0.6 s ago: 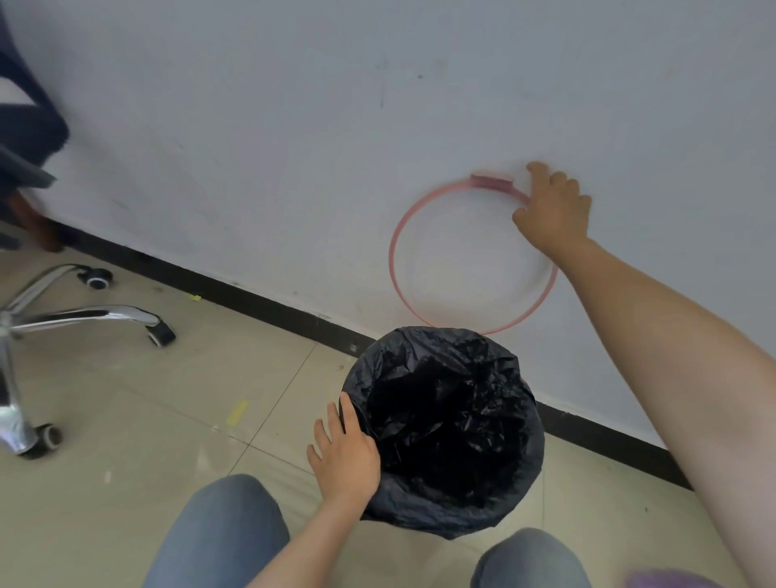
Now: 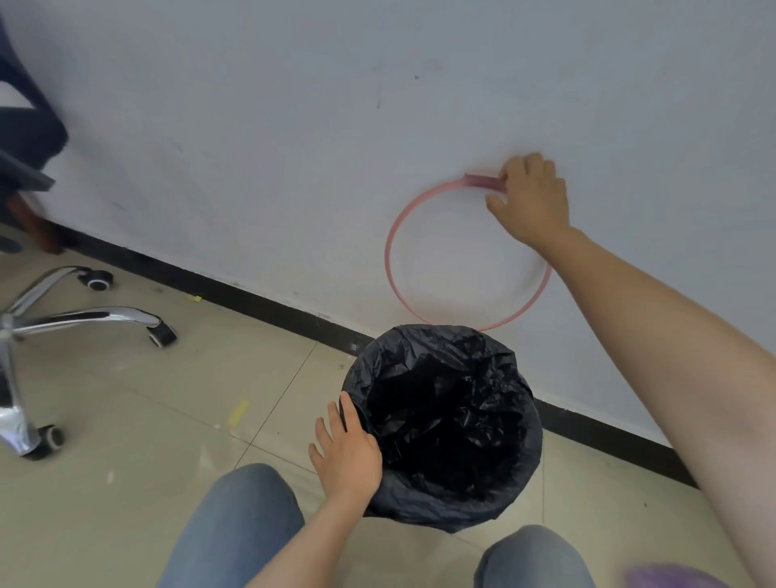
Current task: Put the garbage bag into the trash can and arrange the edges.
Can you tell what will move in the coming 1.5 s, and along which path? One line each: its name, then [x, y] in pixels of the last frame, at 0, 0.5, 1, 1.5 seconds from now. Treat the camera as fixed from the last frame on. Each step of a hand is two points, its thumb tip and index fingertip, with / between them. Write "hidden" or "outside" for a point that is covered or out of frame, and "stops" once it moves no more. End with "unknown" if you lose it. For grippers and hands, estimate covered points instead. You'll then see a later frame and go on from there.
pink plastic trash can ring: [468, 255] [467, 264] [453, 366] [466, 378]
left hand: [361, 429]/[338, 390] [373, 417]/[340, 391] [350, 449]/[351, 447] [377, 421]/[375, 416]
right hand: [489, 194]/[507, 174] [466, 195]/[481, 193] [439, 425]/[428, 403] [435, 450]/[429, 421]

